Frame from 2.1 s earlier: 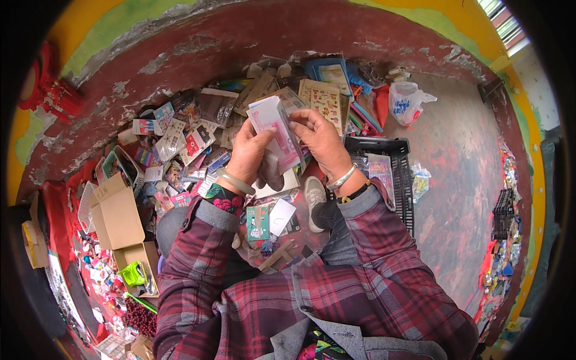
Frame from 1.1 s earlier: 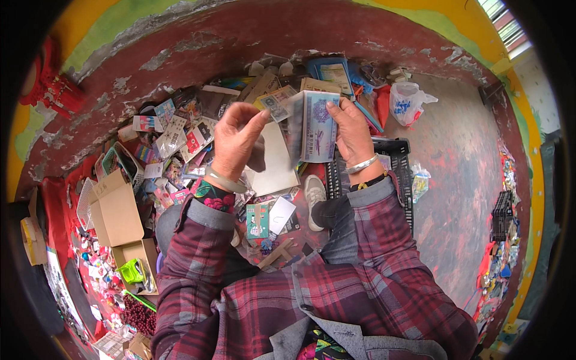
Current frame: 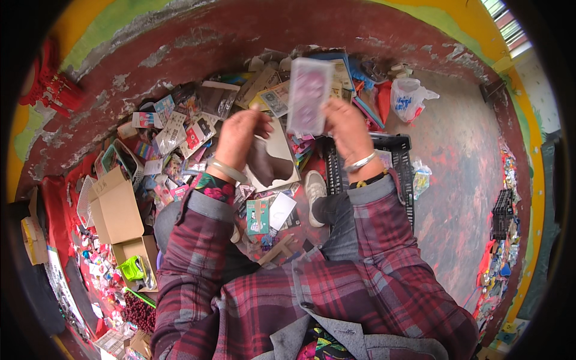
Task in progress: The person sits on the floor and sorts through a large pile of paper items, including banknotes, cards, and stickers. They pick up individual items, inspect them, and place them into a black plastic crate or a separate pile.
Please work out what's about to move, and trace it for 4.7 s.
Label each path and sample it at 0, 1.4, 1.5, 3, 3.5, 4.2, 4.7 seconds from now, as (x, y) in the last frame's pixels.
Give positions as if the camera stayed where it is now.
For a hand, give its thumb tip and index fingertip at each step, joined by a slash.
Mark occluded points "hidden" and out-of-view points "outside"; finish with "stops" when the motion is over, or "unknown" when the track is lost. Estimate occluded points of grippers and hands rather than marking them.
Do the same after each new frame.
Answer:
purple and blue banknote: (310, 97) (291, 110) (298, 106) (357, 142) (363, 154) (357, 146) (351, 132)
plastic banknote pack with yellow backing: (276, 99) (276, 99) (276, 97) (255, 108) (258, 105) (259, 113) (258, 116)
gray-brown wiping cloth: (267, 164) (202, 144) (202, 147) (239, 169) (241, 173) (240, 170) (239, 168)
left hand: (255, 106)/(266, 118) (183, 102)/(196, 108) (190, 102)/(202, 109) (233, 118)/(243, 110) (248, 129)/(252, 112) (238, 118)/(246, 112) (243, 124)/(249, 115)
right hand: (327, 104)/(321, 105) (292, 105)/(292, 108) (298, 96)/(297, 99) (312, 117)/(307, 123) (316, 125)/(305, 122) (311, 119)/(306, 124) (320, 113)/(309, 113)

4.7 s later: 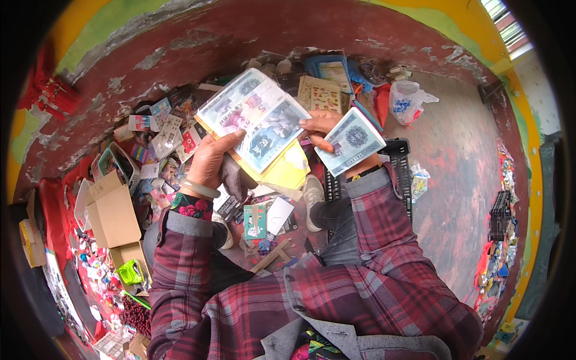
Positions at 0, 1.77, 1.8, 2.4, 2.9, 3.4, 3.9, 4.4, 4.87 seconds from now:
purple and blue banknote: (350, 141) (349, 153) (347, 151) (345, 154) (341, 155) (342, 156) (336, 149) (333, 161) (307, 188)
plastic banknote pack with yellow backing: (255, 123) (276, 102) stops
temporary tattoo sheet: (227, 204) (227, 204) (227, 204) (227, 204) (227, 204) (217, 178) (216, 165) (252, 110) (253, 123)
gray-brown wiping cloth: (235, 178) hidden hidden hidden hidden (233, 209) (220, 193) (222, 169) (232, 182)
left hand: (239, 133)/(245, 123) (218, 205)/(217, 198) (223, 219)/(223, 206) (213, 202)/(206, 204) (213, 202)/(205, 201) (218, 194)/(212, 198) (207, 173)/(200, 176) (207, 124)/(216, 119) (185, 119)/(218, 108)
right hand: (318, 121)/(307, 121) (306, 122)/(288, 126) (307, 121)/(289, 124) (307, 121)/(294, 131) (305, 124)/(294, 133) (305, 125)/(294, 135) (302, 124)/(290, 129) (291, 128)/(290, 139) (294, 133)/(285, 120)

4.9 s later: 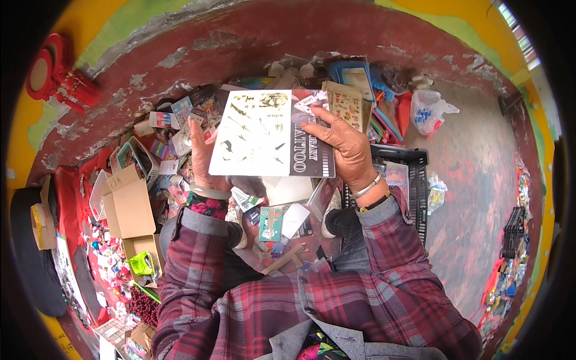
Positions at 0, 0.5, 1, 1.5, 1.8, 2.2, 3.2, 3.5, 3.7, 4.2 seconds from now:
purple and blue banknote: (323, 197) (326, 150) (309, 131) (345, 119) (376, 153) (366, 156) (314, 184) (308, 170) (305, 162) (340, 144)
plastic banknote pack with yellow backing: (298, 106) (298, 106) (298, 106) (294, 114) (289, 125) (269, 132) (187, 124) (169, 128) (166, 128) (198, 128)
temporary tattoo sheet: (272, 132) (227, 140) (220, 140) (219, 162) stops
clear plastic sleeve with white label: (264, 167) (264, 167) (264, 167) (264, 167) (264, 167) (264, 167) (264, 167) (271, 171) (274, 174) (295, 111)
gray-brown wiping cloth: (249, 185) (221, 185) (226, 184) (238, 183) (248, 185) (250, 189) (201, 172) (185, 176) (183, 173) (213, 176)
left hand: (205, 121)/(239, 112) (218, 147)/(221, 139) (203, 151)/(209, 154) (225, 141)/(236, 142) (233, 127)/(262, 135) (256, 150)/(259, 131) (176, 131)/(179, 128) (157, 141)/(160, 136) (154, 141)/(157, 136) (200, 133)/(201, 128)
right hand: (314, 141)/(305, 127) (327, 141)/(327, 139) (299, 125)/(301, 126) (325, 103)/(322, 104) (342, 119)/(330, 120) (339, 122)/(326, 126) (294, 160)/(291, 153) (275, 161)/(272, 157) (280, 162)/(279, 161) (314, 121)/(314, 120)

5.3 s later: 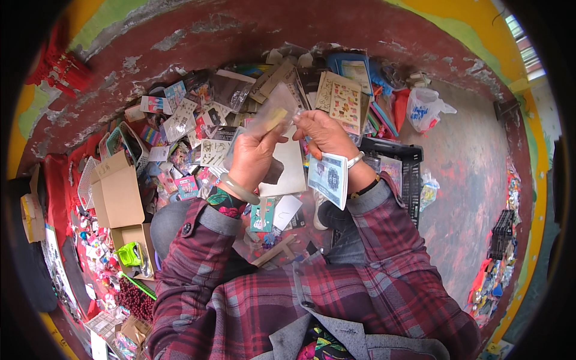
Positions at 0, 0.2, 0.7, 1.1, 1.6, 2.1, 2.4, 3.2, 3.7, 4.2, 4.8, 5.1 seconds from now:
purple and blue banknote: (328, 177) (329, 178) (333, 180) (328, 182) (325, 185) (319, 194) (277, 160) (288, 153) (293, 139) (291, 136) stops
clear plastic sleeve with white label: (274, 112) (277, 117) (253, 106) (264, 109) (266, 104) (279, 110) (250, 101) (242, 88) (236, 88) (233, 89) (240, 87) (240, 85)
gray-brown wiping cloth: (272, 170) (274, 174) (265, 172) (269, 183) (274, 176) (277, 173) (260, 160) hidden hidden hidden (264, 164) (264, 163)
left hand: (280, 128)/(285, 122) (279, 129)/(285, 132) (265, 120)/(276, 131) (285, 136)/(290, 135) (284, 137)/(280, 121) (273, 130)/(251, 112) (252, 119)/(251, 108) (248, 115)/(246, 105) (249, 122)/(252, 106) (249, 127)/(238, 91) (251, 127)/(234, 94) (249, 125)/(233, 97)
right hand: (298, 121)/(296, 123) (299, 131)/(293, 131) (297, 128)/(291, 133) (289, 130)/(292, 140) (289, 130)/(293, 146) (279, 129)/(279, 154) (293, 129)/(281, 140) (300, 140)/(293, 141) (308, 130)/(304, 129) (305, 125)/(302, 124) stops

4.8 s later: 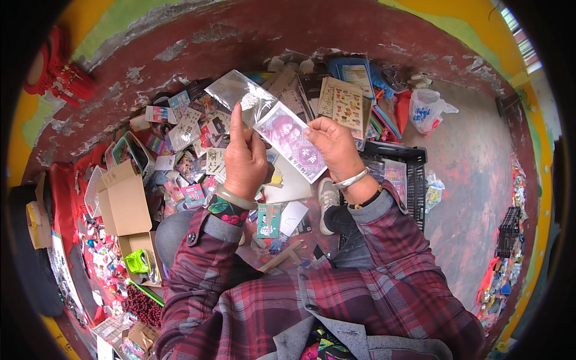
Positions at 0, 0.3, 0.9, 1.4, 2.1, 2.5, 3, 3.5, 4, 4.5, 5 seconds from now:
purple and blue banknote: (291, 141) (290, 142) (286, 141) (286, 140) (289, 137) (269, 125) (271, 128) (276, 127) (266, 129) (285, 117) (304, 110)
clear plastic sleeve with white label: (241, 97) (242, 95) (236, 97) (249, 96) (258, 114) (237, 116) (258, 123) (263, 124) (269, 129) (288, 118) (307, 111)
gray-brown wiping cloth: (268, 172) (268, 171) (273, 172) (271, 178) (271, 178) (261, 168) (281, 183) (259, 167) (280, 181) (290, 193) (262, 204)
left hand: (254, 136)/(236, 105) (252, 134)/(236, 107) (258, 136)/(231, 100) (273, 134)/(266, 110) (257, 125)/(268, 131) (245, 119)/(256, 117) (274, 131)/(283, 143) (230, 116)/(246, 116) (275, 132)/(281, 137) (293, 144)/(301, 148) (257, 193)/(255, 191)
right hand: (307, 132)/(304, 132) (305, 133)/(305, 132) (304, 131)/(300, 129) (303, 131)/(300, 126) (304, 128)/(302, 130) (303, 133)/(299, 137) (299, 136)/(299, 140) (312, 129)/(309, 130) (304, 136)/(299, 132) (321, 122)/(318, 119) (335, 114)/(329, 105)

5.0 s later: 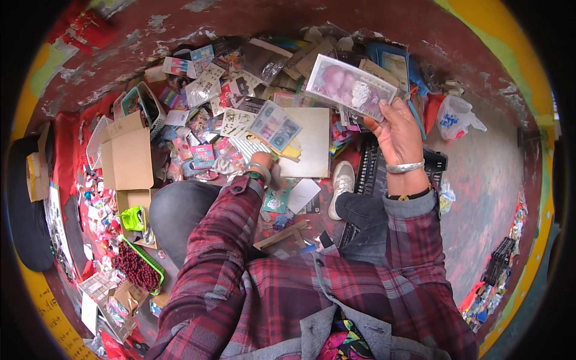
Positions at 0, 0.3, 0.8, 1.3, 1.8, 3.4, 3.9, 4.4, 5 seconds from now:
purple and blue banknote: (351, 88) (348, 94) (351, 95) (364, 81) (376, 62) (311, 85) (459, 163) (439, 238) (378, 293)
plastic banknote pack with yellow backing: (275, 128) (278, 119) (286, 118) (322, 114) (427, 138) (490, 147) (476, 180) (450, 249) (384, 303)
clear plastic sleeve with white label: (354, 90) (350, 95) (354, 96) (368, 83) (379, 66) (314, 85) (459, 163) (439, 238) (378, 293)
gray-brown wiping cloth: (275, 175) (273, 169) (270, 154) (266, 136) (296, 164) (309, 150) (304, 160) (306, 158) (296, 183)
left hand: (272, 164)/(269, 161) (268, 135)/(253, 127) (273, 132)/(260, 124) (285, 113)/(283, 112) (295, 100)/(294, 91) (308, 93)/(309, 91) (309, 100)/(318, 104) (320, 111)/(322, 115) (309, 139)/(312, 140)
right hand: (383, 101)/(379, 90) (383, 105)/(379, 94) (389, 106)/(382, 98) (400, 97)/(400, 89) (408, 99)/(406, 88) (344, 101)/(348, 98) (465, 186)/(469, 177) (440, 253)/(444, 250) (377, 300)/(376, 299)

